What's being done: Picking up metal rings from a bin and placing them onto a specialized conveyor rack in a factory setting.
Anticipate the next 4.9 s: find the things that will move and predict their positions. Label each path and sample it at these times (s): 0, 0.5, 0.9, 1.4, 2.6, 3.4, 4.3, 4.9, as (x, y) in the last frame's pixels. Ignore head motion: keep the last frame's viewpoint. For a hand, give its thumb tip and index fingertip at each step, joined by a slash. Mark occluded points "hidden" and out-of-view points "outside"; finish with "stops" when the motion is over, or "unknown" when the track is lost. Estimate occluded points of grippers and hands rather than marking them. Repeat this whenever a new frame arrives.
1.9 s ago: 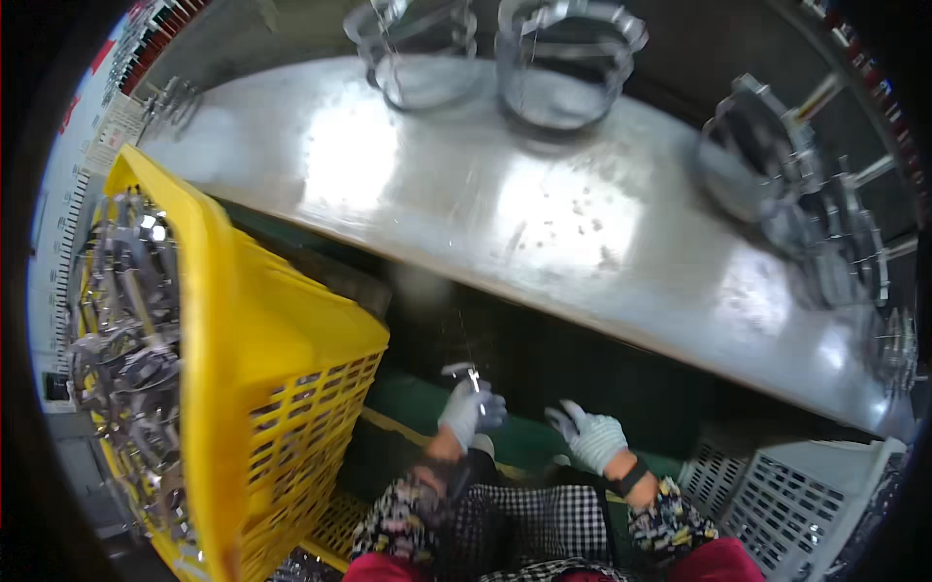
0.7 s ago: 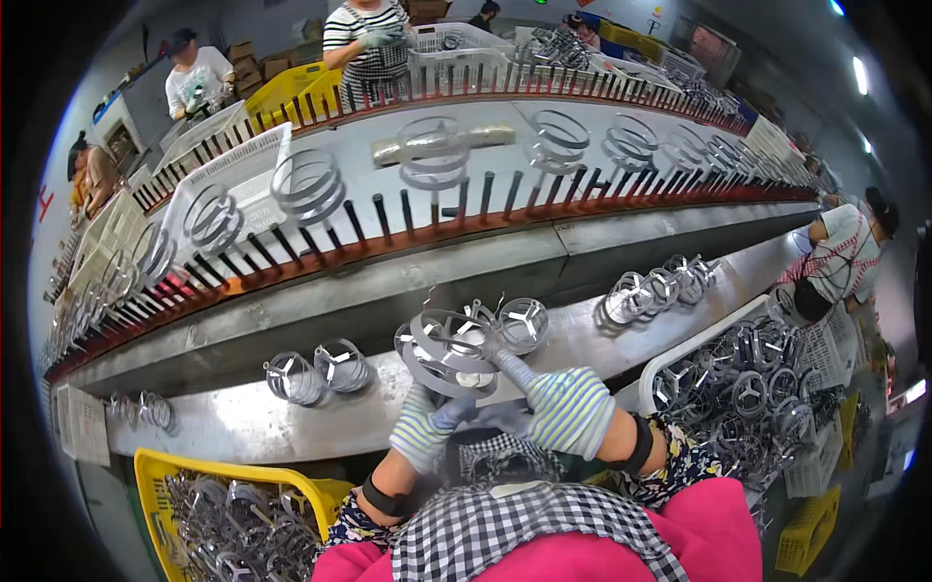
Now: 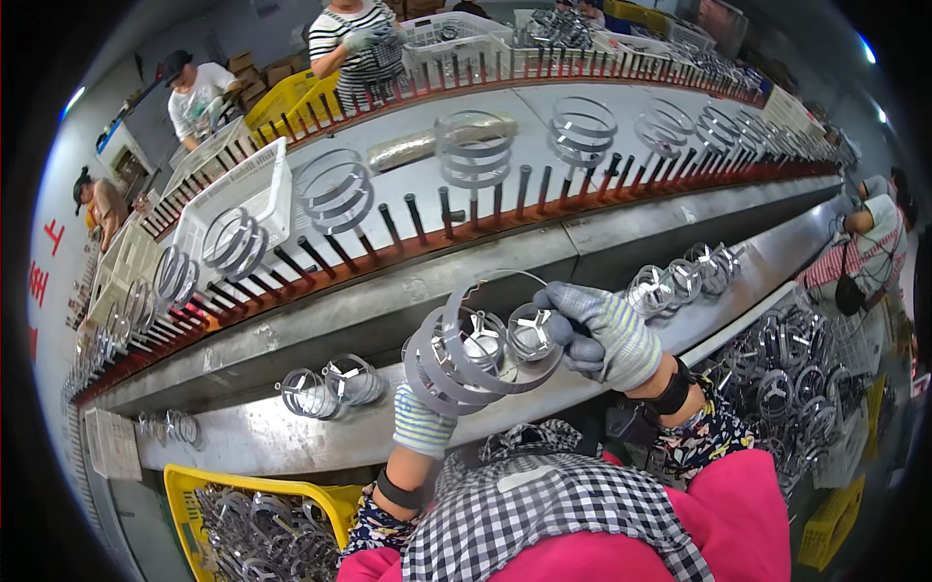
tiered metal ring holder: (457, 361) (499, 339) (545, 318) (568, 323) (670, 253) (671, 272) (698, 294) (673, 321)
gray metal ring: (502, 332) (546, 307) (583, 289) (571, 303) hidden hidden hidden hidden
left hand: (468, 376)/(464, 346) (468, 416)/(468, 388) (520, 380)/(517, 351) (535, 364)/(523, 339) (643, 321)/(634, 301) (604, 282)/(593, 272) (566, 106)/(551, 101) (566, 205)/(544, 178)
right hand: (562, 288)/(542, 305) (601, 287)/(597, 287) (640, 257)/(632, 250) (628, 251)/(613, 244) (695, 308)/(687, 300) (668, 270)/(672, 268) (696, 274)/(697, 262) (681, 335)/(685, 307)

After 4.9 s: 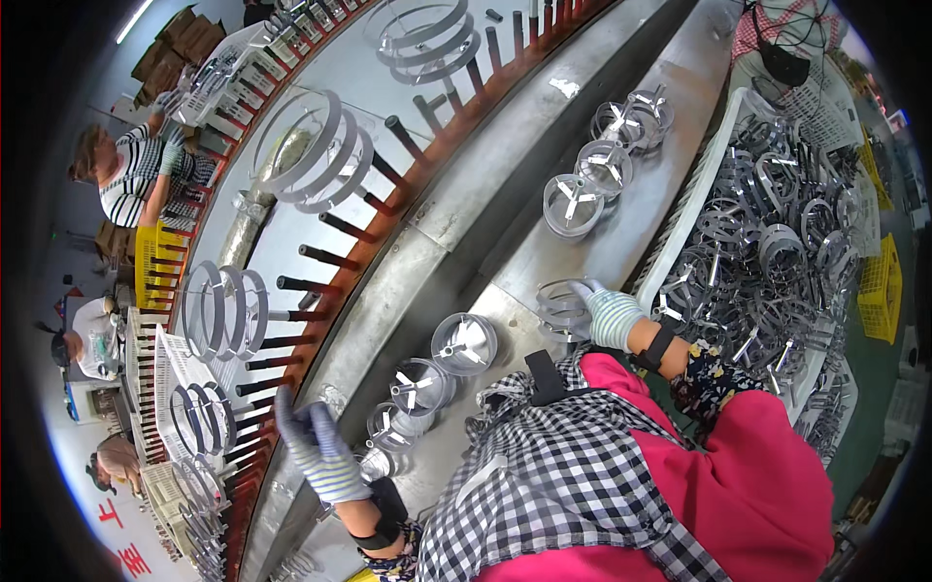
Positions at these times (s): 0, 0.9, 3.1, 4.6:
tiered metal ring holder: (568, 308) (550, 327) (584, 167) (584, 167)
left hand: (315, 408)/(280, 388) (528, 394)/(509, 350) (304, 519)/(297, 520) (453, 307)/(422, 292)
right hand: (582, 329)/(577, 283) (560, 345)/(543, 329) (474, 438)/(448, 415) (479, 71)/(474, 62)

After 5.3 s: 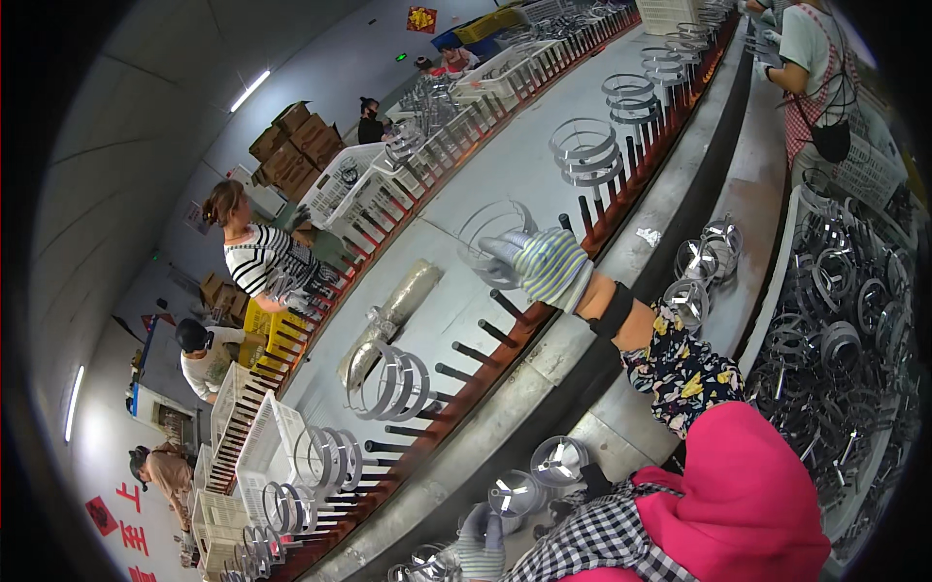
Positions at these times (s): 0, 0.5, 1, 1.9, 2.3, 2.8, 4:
tiered stack of metal rings: (498, 243) (485, 258) (454, 275) hidden hidden hidden hidden
left hand: (493, 520)/(482, 508) (517, 502)/(508, 490) (538, 493)/(528, 477) (572, 495)/(574, 473) (559, 507)/(558, 483) (552, 509)/(549, 489) (589, 518)/(572, 504)
right hand: (498, 268)/(494, 250) (481, 279)/(472, 264) (476, 296)/(458, 254) (696, 363)/(698, 343) (682, 315)/(675, 287) (663, 179)/(654, 160) (617, 99)/(608, 79)

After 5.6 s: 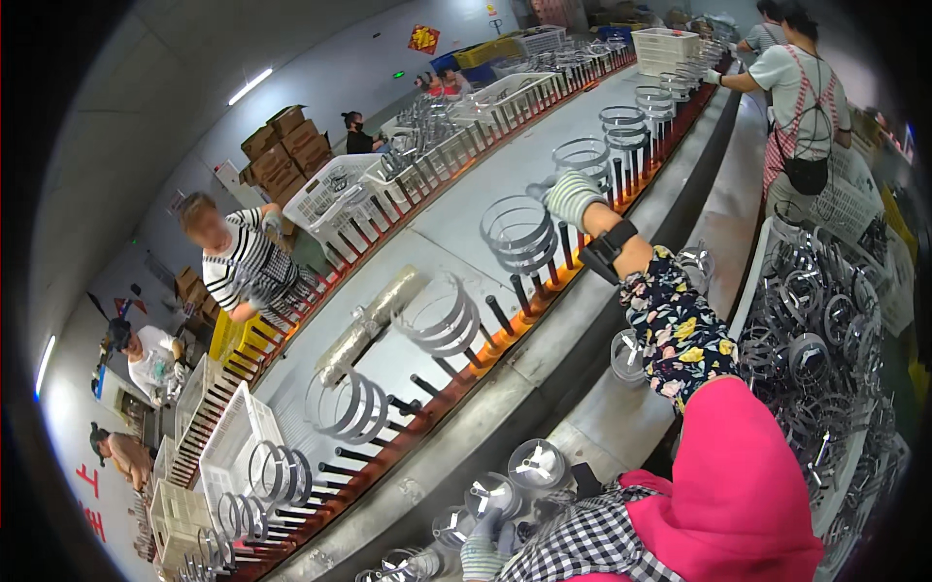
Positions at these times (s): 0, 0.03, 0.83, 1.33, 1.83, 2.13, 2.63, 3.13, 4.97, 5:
left hand: (507, 527)/(496, 512) (506, 527)/(494, 513) (499, 520)/(498, 512) (502, 521)/(507, 516) (516, 517)/(513, 503) (531, 504)/(523, 488) (512, 504)/(508, 496) (502, 521)/(494, 512) (446, 375)/(444, 367) (442, 377)/(440, 370)
right hand: (529, 189)/(543, 187) (525, 190)/(540, 189) (454, 243)/(474, 244) (405, 284)/(420, 282) (558, 253)/(552, 249) (614, 229)/(612, 226) (534, 289)/(533, 277) (489, 339)/(491, 325) (574, 537)/(585, 525) (567, 536)/(577, 524)

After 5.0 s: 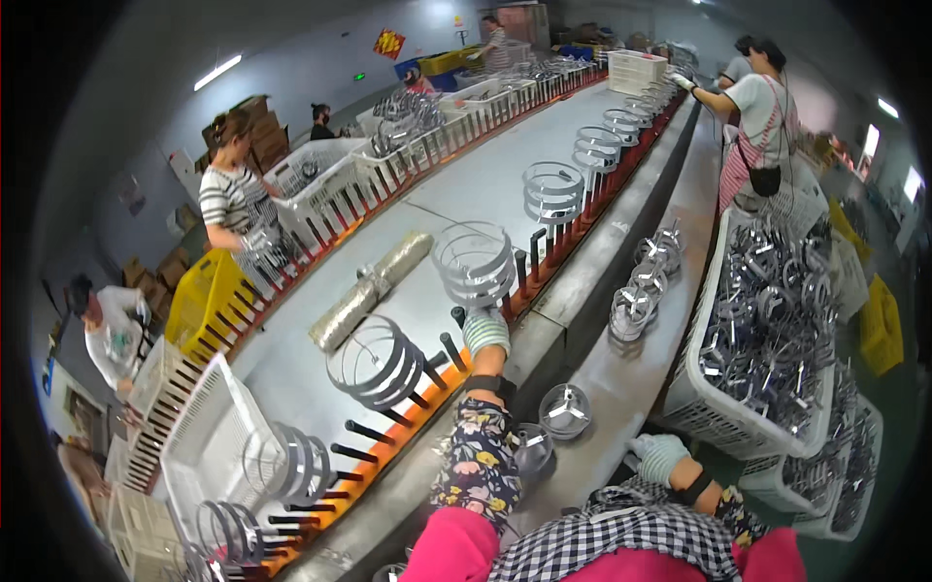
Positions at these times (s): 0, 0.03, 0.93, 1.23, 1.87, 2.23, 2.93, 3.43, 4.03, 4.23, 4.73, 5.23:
tiered stack of metal rings: (473, 263) (471, 265) (391, 330) (386, 351) (397, 324) (397, 324) (397, 324) hidden hidden hidden hidden hidden
tiered stack of metal rings: hidden hidden (577, 156) (577, 156) (577, 156) (577, 156) (483, 252) (445, 307) (370, 379) (340, 413) (319, 424) hidden
tiered stack of metal rings: hidden hidden hidden hidden hidden hidden hidden hidden (612, 136) (612, 136) (612, 136) (559, 185)
left hand: (493, 300)/(486, 299) (489, 303)/(482, 301) (426, 367)/(419, 367) (428, 391)/(421, 389) (462, 412)/(443, 405) (535, 291)/(505, 273) (480, 328)/(472, 322) (455, 356)/(446, 350) (394, 390)/(406, 393) (377, 419)/(371, 420) (419, 452)/(404, 448) (521, 414)/(513, 408)
right hand: (629, 459)/(633, 448) (623, 458)/(627, 449) (560, 342)/(559, 332) (588, 322)/(587, 312) (603, 311)/(601, 305) (624, 330)/(622, 326) (611, 334)/(607, 331) (610, 347)/(605, 343) (594, 299)/(590, 300) (596, 298)/(591, 301) (584, 238)/(580, 234) (542, 248)/(544, 246)

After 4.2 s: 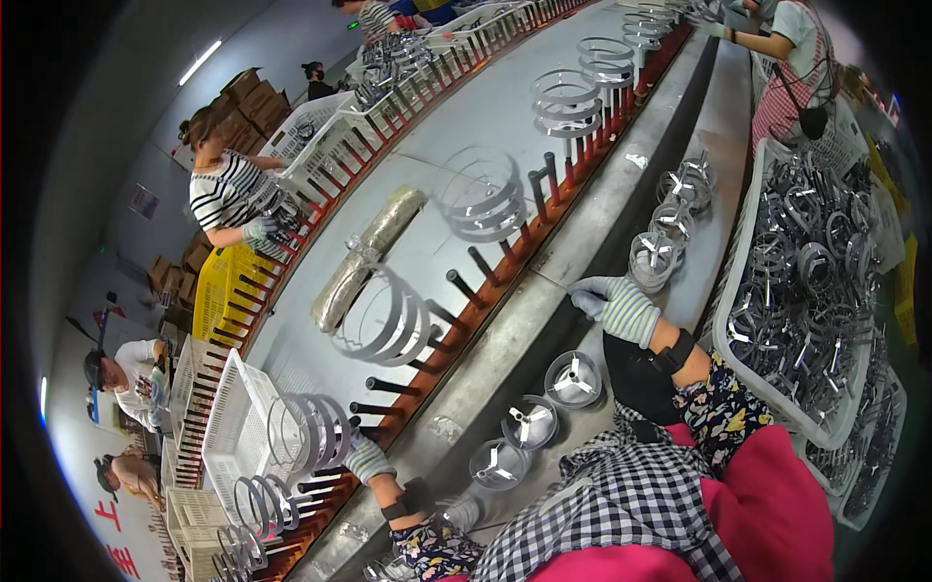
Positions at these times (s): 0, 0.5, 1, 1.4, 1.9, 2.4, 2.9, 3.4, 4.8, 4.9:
tiered stack of metal rings: (309, 432) (288, 450) hidden hidden hidden hidden hidden hidden hidden hidden
tiered stack of metal rings: (565, 103) (565, 103) (519, 150) (487, 184) (441, 240) hidden hidden hidden hidden hidden
left hand: (349, 425)/(347, 422) (384, 466)/(372, 460) (479, 437)/(474, 426) (527, 397)/(520, 388) (519, 401)/(517, 391) (541, 414)/(539, 400) (539, 399)/(535, 388) (539, 414)/(532, 404) (523, 439)/(521, 427) (538, 429)/(533, 419)
right hand: (576, 297)/(572, 296) (567, 208)/(564, 199) (518, 215)/(523, 209) (503, 241)/(504, 232) (608, 219)/(603, 210) (600, 137)/(600, 134) (575, 144)/(576, 145) (547, 172)/(543, 170) (513, 215)/(519, 213) (511, 215)/(510, 212)

